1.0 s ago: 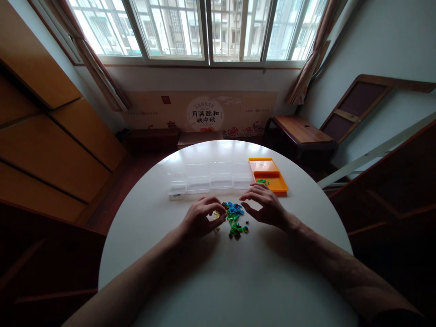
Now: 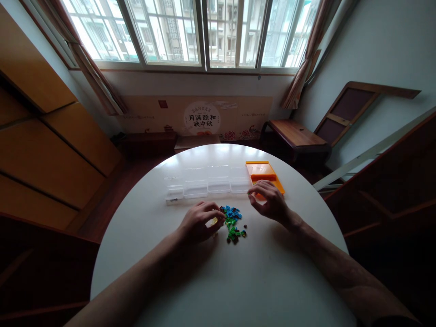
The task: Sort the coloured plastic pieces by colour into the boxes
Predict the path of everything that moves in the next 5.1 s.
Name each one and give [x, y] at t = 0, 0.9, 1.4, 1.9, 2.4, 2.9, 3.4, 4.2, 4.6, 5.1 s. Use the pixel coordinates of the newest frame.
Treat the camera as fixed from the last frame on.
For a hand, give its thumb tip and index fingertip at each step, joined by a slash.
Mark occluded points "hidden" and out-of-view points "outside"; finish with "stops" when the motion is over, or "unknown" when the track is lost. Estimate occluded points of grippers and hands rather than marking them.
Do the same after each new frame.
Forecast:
small green plastic piece: hidden hidden [224, 217] [224, 213] [232, 218] [234, 217] [259, 185] hidden hidden hidden
left hand: [224, 221]/[225, 221] [223, 218]/[228, 210] [221, 218]/[225, 216] [223, 215]/[225, 216] [232, 220]/[230, 221] [231, 219]/[233, 219] [223, 221]/[227, 220] [226, 221]/[227, 222] [226, 220]/[226, 220] [233, 221]/[232, 222]
right hand: [251, 196]/[249, 198] [248, 198]/[245, 200] [247, 199]/[245, 201] [245, 205]/[242, 206] [235, 222]/[233, 220] [236, 221]/[235, 220] [260, 185]/[261, 185] [251, 192]/[250, 195] [247, 201]/[245, 203] [235, 224]/[235, 219]

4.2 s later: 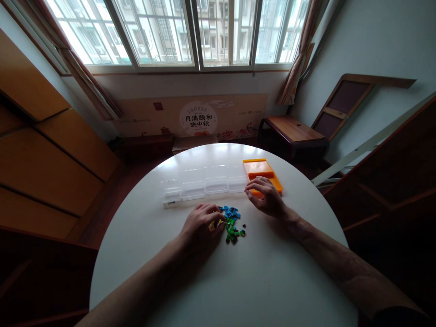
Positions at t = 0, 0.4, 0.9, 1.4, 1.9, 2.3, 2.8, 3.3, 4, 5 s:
small green plastic piece: [225, 222] [224, 220] [230, 220] [237, 206] [256, 184] hidden hidden hidden hidden hidden
left hand: [223, 222]/[225, 223] [223, 221]/[223, 222] [230, 223]/[229, 223] [224, 220]/[225, 219] [213, 219]/[214, 220] [216, 218]/[219, 218] [215, 220]/[219, 220] stops
right hand: [248, 192]/[247, 194] [244, 201]/[241, 203] [232, 224]/[232, 220] [239, 208]/[238, 210] [257, 184]/[258, 182] [252, 188]/[253, 189] stops

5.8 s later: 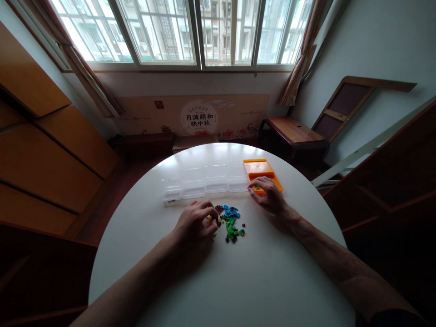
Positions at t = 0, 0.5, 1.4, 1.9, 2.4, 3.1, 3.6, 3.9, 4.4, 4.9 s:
small green plastic piece: hidden [219, 221] [218, 213] [229, 218] [231, 218] [256, 183] hidden hidden hidden hidden
small green plastic piece: hidden hidden hidden hidden hidden hidden hidden hidden [232, 223] [236, 214]
left hand: [214, 222]/[217, 222] [215, 224]/[217, 222] [217, 214]/[217, 216] [230, 221]/[225, 220] [232, 221]/[227, 221] [222, 225]/[222, 226] [227, 230]/[229, 228] [228, 230]/[229, 227] [227, 228]/[227, 227] [224, 227]/[226, 226]
right hand: [251, 189]/[250, 191] [250, 189]/[251, 192] [243, 202]/[242, 204] [234, 220]/[232, 216] [234, 221]/[231, 222] [257, 183]/[257, 182] [251, 188]/[252, 191] [249, 190]/[249, 193] [241, 213]/[237, 212] [238, 215]/[236, 216]

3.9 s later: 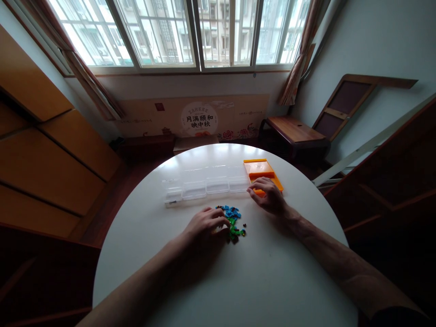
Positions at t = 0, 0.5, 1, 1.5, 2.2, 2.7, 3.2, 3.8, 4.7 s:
small green plastic piece: hidden [233, 223] [236, 214] [257, 183] hidden hidden hidden hidden hidden
small green plastic piece: hidden hidden hidden hidden hidden hidden hidden [231, 233] [226, 224]
right hand: [250, 190]/[250, 193] [242, 213]/[238, 212] [238, 215]/[237, 216] [258, 183]/[258, 181] [252, 189]/[253, 192] [249, 193]/[249, 195] [248, 194]/[248, 197] [248, 194]/[248, 199] [244, 203]/[244, 206]

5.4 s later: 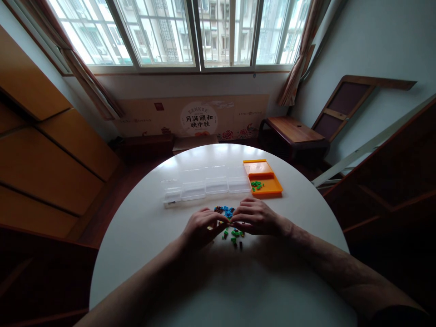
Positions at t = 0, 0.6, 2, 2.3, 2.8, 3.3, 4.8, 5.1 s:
small green plastic piece: [230, 223] [258, 184] hidden hidden hidden hidden hidden hidden
small green plastic piece: hidden hidden [226, 230] [227, 225] [227, 219] [229, 222] hidden hidden
left hand: [228, 226]/[227, 224] [224, 228]/[225, 229] [223, 233]/[225, 232] [226, 227]/[227, 226] [225, 221]/[225, 219] [227, 223]/[226, 224] [219, 241]/[222, 238] [228, 242]/[226, 234]
right hand: [233, 227]/[231, 225] [258, 183]/[259, 185] [252, 190]/[252, 193] [252, 190]/[251, 194] [235, 225]/[234, 218] [234, 226]/[231, 223] [254, 189]/[252, 190] [253, 189]/[252, 191]

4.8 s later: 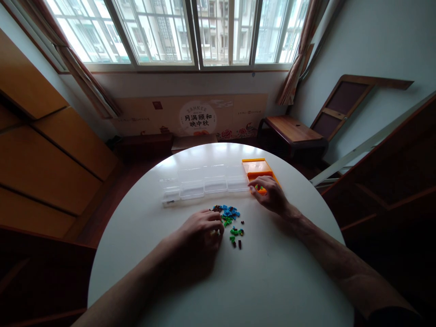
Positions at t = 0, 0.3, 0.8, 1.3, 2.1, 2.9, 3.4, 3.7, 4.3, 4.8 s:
small green plastic piece: hidden hidden [232, 233] [233, 235] [226, 216] [232, 212] [259, 186] hidden hidden hidden
left hand: [217, 240]/[220, 236] [226, 240]/[224, 232] [229, 239]/[234, 229] [228, 236]/[233, 234] [226, 221]/[226, 216] [227, 219]/[226, 216] [223, 222]/[223, 223] [222, 221]/[222, 222] [224, 230]/[224, 225] [229, 237]/[233, 236]
right hand: [253, 187]/[251, 189] [252, 188]/[250, 190] [251, 189]/[249, 191] [250, 189]/[249, 192] [239, 213]/[236, 210] [237, 215]/[234, 213] [259, 183]/[256, 181] [260, 182]/[256, 179] [242, 230]/[242, 227] [244, 231]/[242, 232]

